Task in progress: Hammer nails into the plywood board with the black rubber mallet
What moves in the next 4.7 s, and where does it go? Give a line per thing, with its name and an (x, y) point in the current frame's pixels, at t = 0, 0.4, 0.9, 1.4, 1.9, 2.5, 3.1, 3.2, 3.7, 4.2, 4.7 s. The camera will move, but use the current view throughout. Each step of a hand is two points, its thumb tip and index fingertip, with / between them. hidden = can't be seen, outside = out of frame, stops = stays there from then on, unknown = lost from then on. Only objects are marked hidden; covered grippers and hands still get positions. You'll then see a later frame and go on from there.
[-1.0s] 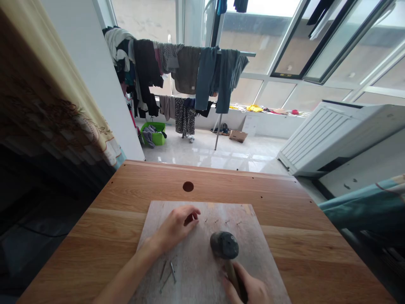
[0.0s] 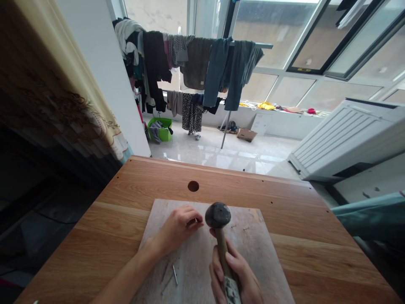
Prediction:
black rubber mallet: (222, 244) (229, 243) (228, 244) (215, 249) (216, 251) (215, 253) (226, 248) (226, 248) (230, 248) (232, 246) (220, 247)
steel nail: (165, 272) (165, 272) (165, 272) (165, 272) (165, 272) (165, 272) (172, 253) (173, 250) (178, 237) (193, 220) (192, 221)
left hand: (202, 221)/(203, 226) (202, 222)/(202, 225) (199, 221)/(202, 226) (196, 222)/(198, 229) (197, 222)/(200, 228) (197, 222)/(198, 229) (161, 272)/(171, 270) (159, 274)/(171, 271) (173, 243)/(182, 241) (191, 221)/(194, 223) (190, 222)/(194, 223)
right hand: (228, 249)/(211, 235) (231, 251)/(220, 230) (228, 251)/(216, 227) (216, 256)/(201, 239) (214, 257)/(202, 240) (210, 258)/(200, 241) (224, 251)/(214, 229) (224, 251)/(215, 228) (226, 253)/(213, 231) (227, 251)/(215, 230) (217, 255)/(207, 233)

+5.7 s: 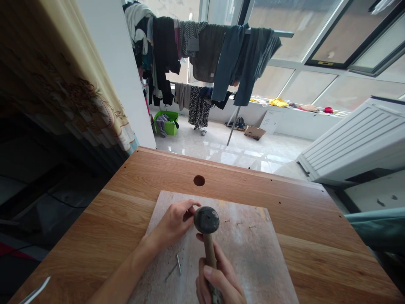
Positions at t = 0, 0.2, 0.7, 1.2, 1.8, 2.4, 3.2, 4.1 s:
black rubber mallet: (210, 249) (209, 247) (210, 248) (222, 242) (221, 244) (220, 243) (204, 240) (198, 240)
steel nail: (179, 264) (179, 264) (179, 264) (183, 237) (188, 209) (187, 214) (185, 211) hidden
left hand: (194, 215)/(201, 210) (194, 215)/(201, 210) (195, 216)/(200, 208) (174, 270)/(180, 272) (183, 214)/(188, 211) (184, 213)/(190, 217) (186, 213)/(193, 207) (185, 213)/(193, 205)
right hand: (206, 260)/(194, 236) (205, 260)/(193, 236) (208, 259)/(195, 236) (220, 251)/(210, 225) (219, 252)/(209, 225) (217, 252)/(207, 229) (201, 243)/(189, 226) (195, 246)/(185, 232)

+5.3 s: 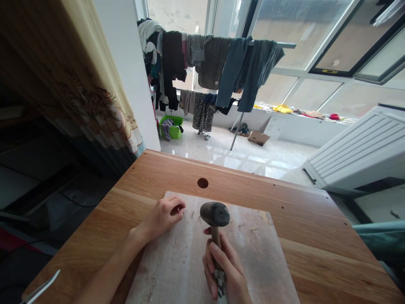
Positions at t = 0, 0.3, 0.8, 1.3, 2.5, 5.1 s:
black rubber mallet: (216, 241) (216, 241) (213, 241) (208, 243) (188, 241) (227, 262)
plywood board: (214, 255) (214, 255) (214, 255) (214, 255) (214, 255) (341, 301)
steel nail: (180, 209) (178, 213) (177, 213) (182, 211) hidden (184, 196)
left hand: (181, 209)/(183, 212) (179, 214)/(181, 217) (179, 212)/(182, 216) (183, 212)/(186, 213) (179, 213)/(183, 213) outside
right hand: (214, 240)/(204, 234) (214, 241)/(203, 234) (209, 241)/(201, 235) (204, 241)/(195, 234) (180, 237)/(177, 232) unknown

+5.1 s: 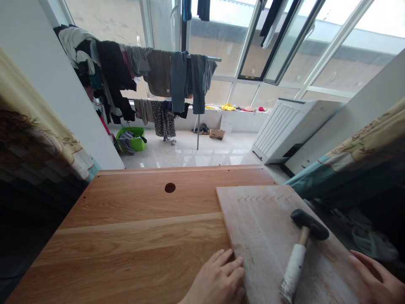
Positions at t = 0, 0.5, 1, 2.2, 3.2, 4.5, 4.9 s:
plywood board: (278, 239) (225, 237) (183, 241) stops
left hand: (246, 294)/(246, 274) (170, 281)/(179, 271) (123, 261)/(127, 251) (150, 208)/(151, 208) (146, 200)/(145, 204) (158, 206)/(163, 206) (158, 207)/(161, 208)

